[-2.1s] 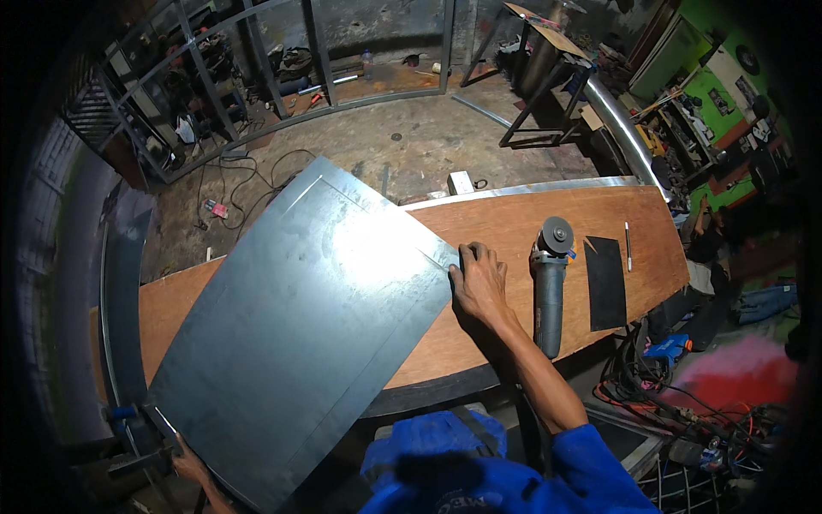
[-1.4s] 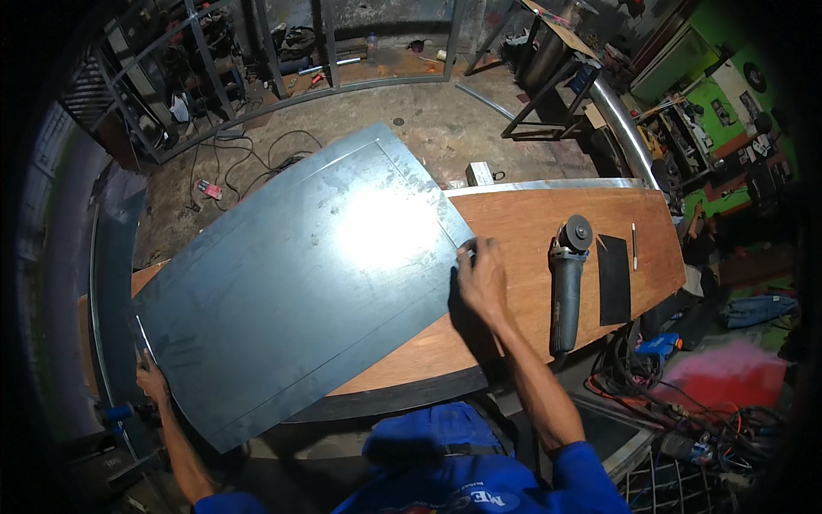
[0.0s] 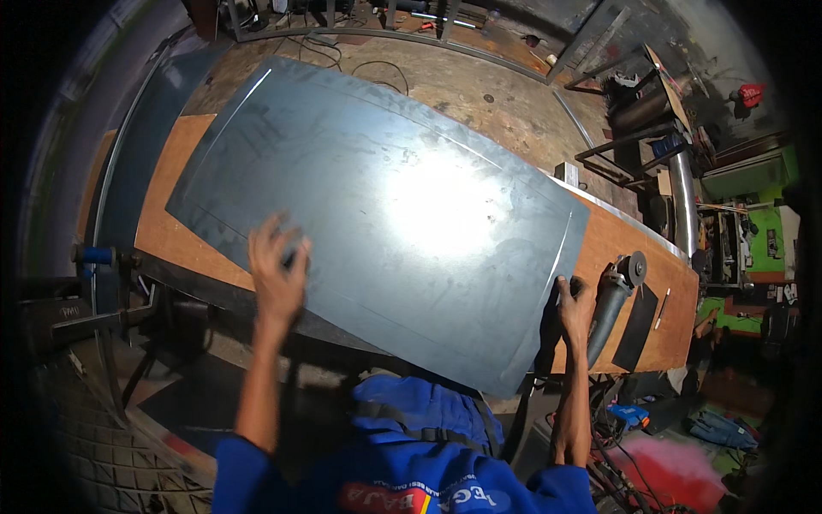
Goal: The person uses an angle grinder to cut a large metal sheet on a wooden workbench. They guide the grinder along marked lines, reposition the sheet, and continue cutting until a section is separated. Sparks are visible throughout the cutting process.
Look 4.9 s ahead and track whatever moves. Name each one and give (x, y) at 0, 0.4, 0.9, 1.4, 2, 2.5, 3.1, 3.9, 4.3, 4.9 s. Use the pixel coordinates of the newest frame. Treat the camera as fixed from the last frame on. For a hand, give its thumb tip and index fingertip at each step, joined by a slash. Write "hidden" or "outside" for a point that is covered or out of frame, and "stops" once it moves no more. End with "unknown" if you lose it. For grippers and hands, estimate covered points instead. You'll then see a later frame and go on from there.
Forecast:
large gray metal sheet: (385, 212) (398, 225) (406, 239) stops
angle grinder: (611, 298) (611, 298) (612, 311) (603, 356) (580, 354) (565, 354) (559, 356) (552, 373) stops
left hand: (301, 239)/(291, 225) (421, 363)/(384, 331) (413, 348)/(361, 317) (444, 379)/(397, 346) (488, 412)/(480, 402) (540, 431)/(523, 413) (566, 390)/(565, 393) (574, 399)/(562, 391) (573, 398)/(563, 390) (570, 397)/(579, 389)
right hand: (562, 278)/(564, 286) (619, 306)/(626, 310) (606, 310)/(604, 312) (606, 360)/(593, 349) (612, 343)/(578, 335) (602, 339)/(560, 338) (562, 380)/(559, 344) (570, 391)/(569, 347) (570, 391)/(570, 344) (563, 391)/(565, 354)

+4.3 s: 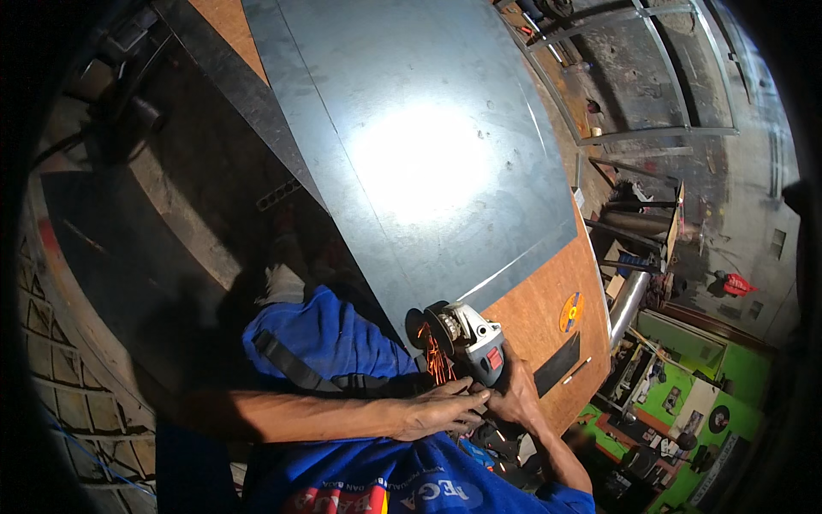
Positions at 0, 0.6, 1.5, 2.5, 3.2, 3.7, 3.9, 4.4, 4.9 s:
angle grinder: (480, 352) (482, 349) (484, 342) (481, 333) (480, 326) (479, 321) (478, 319) (477, 313) (475, 308)
left hand: (494, 391)/(470, 384) (490, 389)/(489, 390) (492, 390)/(495, 383) (487, 385)/(488, 376) (484, 386)/(485, 365) (487, 385)/(488, 367) (487, 383)/(484, 361) (484, 380)/(484, 358) (484, 374)/(482, 359)
right hand: (478, 388)/(498, 341) (473, 384)/(491, 347) (475, 381)/(493, 341) (473, 372)/(494, 330) (470, 364)/(493, 321) (470, 361)/(492, 318) (468, 357)/(492, 314) (466, 352)/(489, 310) (465, 350)/(490, 307)

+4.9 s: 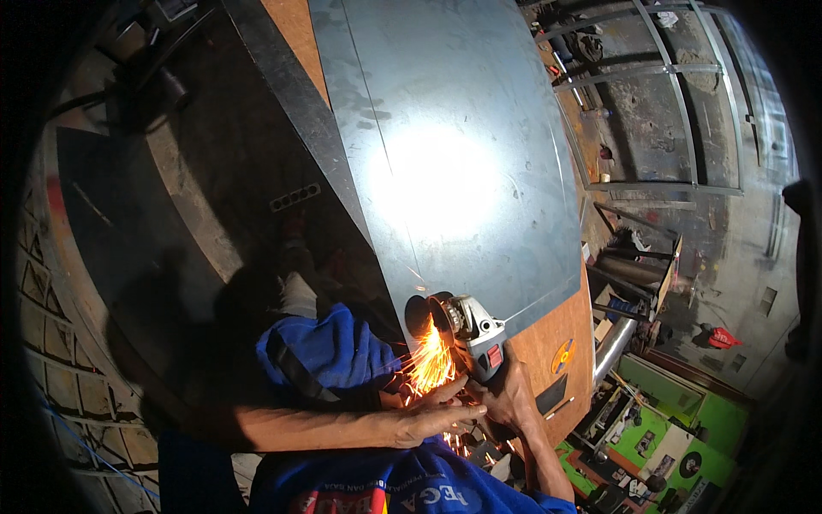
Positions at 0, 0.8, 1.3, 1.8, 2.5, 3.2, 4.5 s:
angle grinder: (483, 347) (483, 336) (480, 331) (478, 327) (476, 323) (476, 317) (476, 302)
left hand: (488, 407)/(483, 392) (485, 401)/(480, 383) (482, 400)/(475, 367) (481, 395)/(478, 372) (474, 391)/(470, 371) (476, 390)/(469, 354) (477, 379)/(472, 351)
right hand: (470, 383)/(495, 346) (468, 373)/(493, 339) (464, 367)/(494, 328) (461, 366)/(498, 327) (457, 360)/(493, 324) (458, 352)/(487, 323) (458, 336)/(490, 305)

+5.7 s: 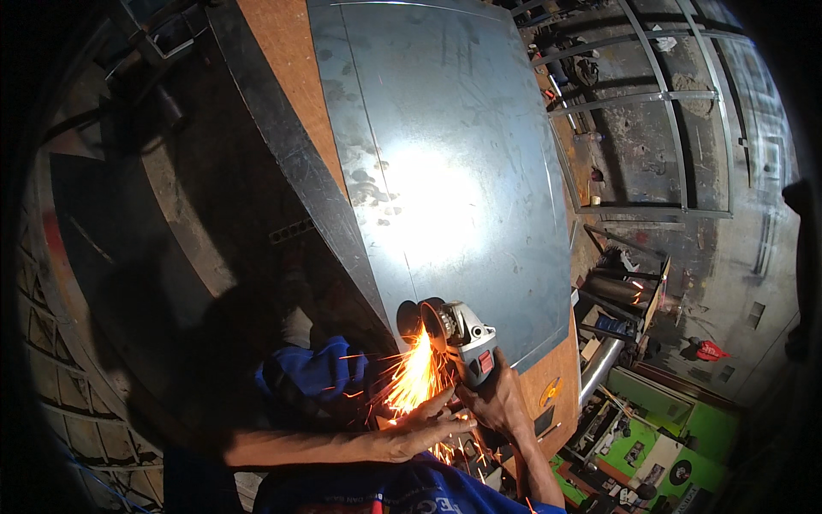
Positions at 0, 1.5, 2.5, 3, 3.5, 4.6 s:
angle grinder: (477, 352) (477, 340) (476, 333) (476, 330) (475, 325) (475, 320)
left hand: (476, 422)/(467, 384) (476, 415)/(471, 376) (476, 410)/(464, 368) (475, 409)/(464, 367) (475, 405)/(460, 357) (475, 400)/(465, 357)
right hand: (459, 383)/(483, 355) (460, 376)/(484, 346) (459, 369)/(482, 343) (456, 364)/(482, 337) (456, 359)/(481, 335) (454, 360)/(476, 328)

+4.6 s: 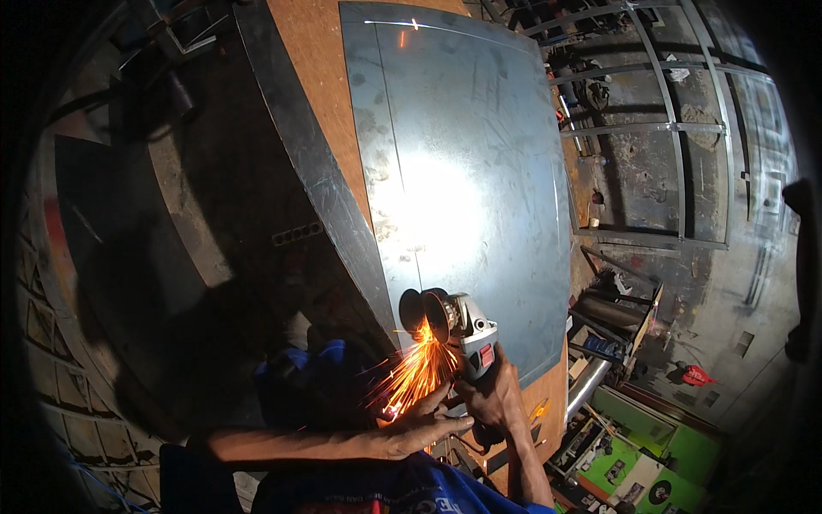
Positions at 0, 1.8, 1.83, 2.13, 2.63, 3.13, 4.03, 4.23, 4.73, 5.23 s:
angle grinder: (478, 346) (477, 400) (478, 401) (483, 419) (478, 436) (478, 440) (472, 437) stops
left hand: (475, 420)/(466, 378) (475, 461)/(449, 423) (475, 463)/(450, 423) (474, 471)/(452, 435) (479, 487)/(455, 452) (473, 490)/(460, 458) (465, 485)/(444, 450) (472, 485)/(448, 450) (471, 484)/(449, 448) (474, 483)/(463, 454)
right hand: (456, 381)/(477, 352) (461, 427)/(479, 397) (462, 429)/(480, 400) (466, 441)/(482, 415) (462, 455)/(477, 428) (461, 461)/(475, 436) (457, 458)/(471, 430) (460, 455)/(472, 430) stops

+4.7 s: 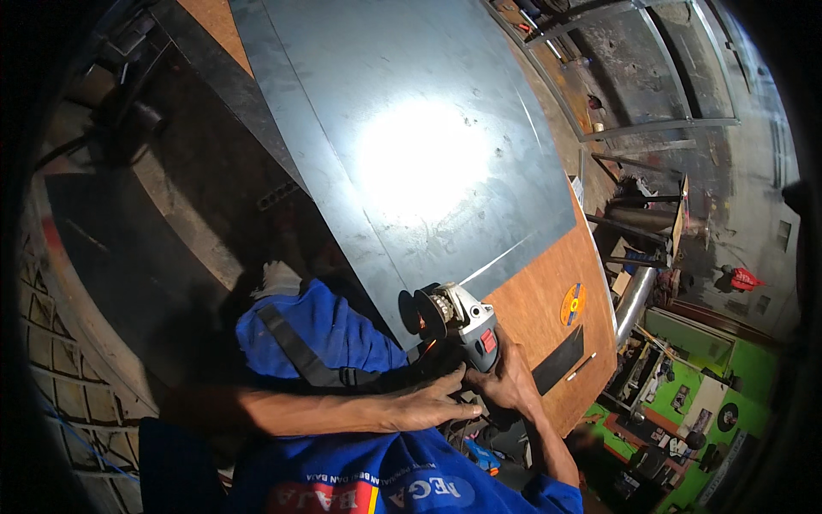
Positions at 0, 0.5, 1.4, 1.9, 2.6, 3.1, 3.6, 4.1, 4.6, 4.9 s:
angle grinder: (477, 335) (476, 334) (479, 337) (479, 333) (479, 324) (478, 318) (475, 316) (472, 308) (470, 297) (469, 292)
left hand: (482, 411)/(456, 368) (485, 408)/(474, 372) (485, 414)/(485, 371) (485, 412)/(477, 366) (482, 406)/(471, 364) (483, 403)/(468, 357) (480, 402)/(462, 352) (478, 396)/(464, 339) (478, 390)/(456, 333) (478, 386)/(458, 330)
right hand: (470, 370)/(480, 336) (469, 367)/(481, 331) (470, 372)/(485, 339) (470, 369)/(486, 335) (471, 362)/(486, 326) (468, 358)/(484, 320) (463, 354)/(483, 316) (461, 344)/(481, 311) (461, 336)/(478, 301) (461, 332)/(477, 297)

